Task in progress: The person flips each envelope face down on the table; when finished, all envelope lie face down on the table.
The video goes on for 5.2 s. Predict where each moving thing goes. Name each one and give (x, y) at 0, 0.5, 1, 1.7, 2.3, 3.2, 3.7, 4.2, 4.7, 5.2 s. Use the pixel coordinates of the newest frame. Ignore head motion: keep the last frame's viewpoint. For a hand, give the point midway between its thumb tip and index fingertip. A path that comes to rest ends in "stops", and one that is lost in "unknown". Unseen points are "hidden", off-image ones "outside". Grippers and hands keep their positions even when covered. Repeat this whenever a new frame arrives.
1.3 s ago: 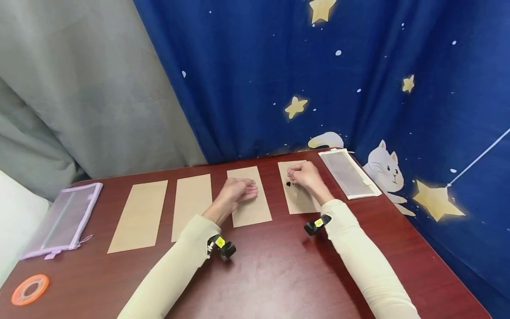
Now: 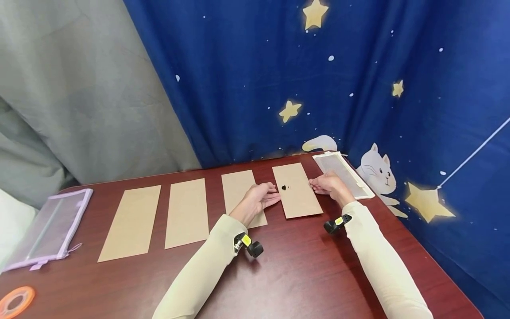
brown envelope with heart mark: (296, 191) (297, 187) (292, 175) (288, 175) (272, 164) (276, 157) (283, 163) (288, 173) (290, 190) (289, 192)
left hand: (271, 188) (274, 188) (268, 177) (269, 174) (269, 169) (263, 169) (259, 176) (266, 180) (270, 194) (270, 199)
right hand: (305, 185) (306, 184) (302, 169) (298, 170) (280, 185) (287, 169) (297, 163) (302, 172) (302, 188) (301, 191)

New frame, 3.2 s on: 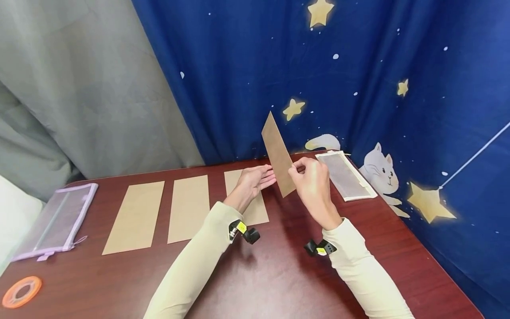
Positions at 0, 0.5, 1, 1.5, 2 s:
brown envelope with heart mark: (279, 154) (286, 161) (290, 171) (292, 188) (291, 190)
left hand: (266, 167) (261, 173) (268, 178) (272, 192) (272, 197)
right hand: (290, 167) (300, 161) (304, 170) (304, 187) (303, 189)

